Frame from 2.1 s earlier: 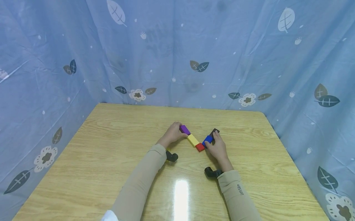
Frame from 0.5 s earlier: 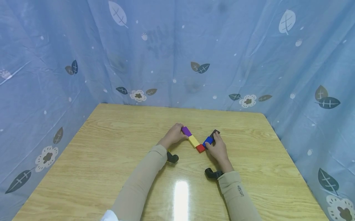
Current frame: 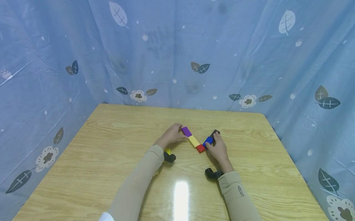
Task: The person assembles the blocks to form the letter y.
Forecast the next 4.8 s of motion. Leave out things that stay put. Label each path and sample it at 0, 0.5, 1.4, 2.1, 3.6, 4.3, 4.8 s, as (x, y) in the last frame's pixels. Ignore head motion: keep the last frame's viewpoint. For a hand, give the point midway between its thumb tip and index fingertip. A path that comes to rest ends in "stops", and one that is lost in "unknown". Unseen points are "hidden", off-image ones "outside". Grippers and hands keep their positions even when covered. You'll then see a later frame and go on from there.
bright yellow block: (168, 151) (168, 151) (168, 151) (168, 151) (167, 153) (176, 153) (188, 157)
left hand: (187, 133) (180, 132) (170, 147) (166, 154) (167, 154) (176, 153) (188, 156)

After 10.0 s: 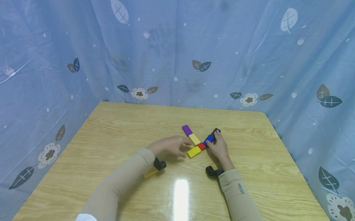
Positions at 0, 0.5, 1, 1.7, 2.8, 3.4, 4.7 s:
pale orange block: (151, 173) (151, 173) (151, 173) (151, 173) (151, 173) (151, 171) (169, 167)
left hand: (190, 152) (178, 153) (166, 159) (161, 164) (153, 172) (152, 171) (171, 168)

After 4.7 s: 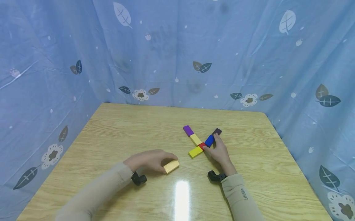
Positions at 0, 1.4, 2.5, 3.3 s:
pale orange block: (171, 166) (181, 161) (184, 159) (185, 158)
left hand: (173, 167) (183, 162) (184, 160) (185, 158)

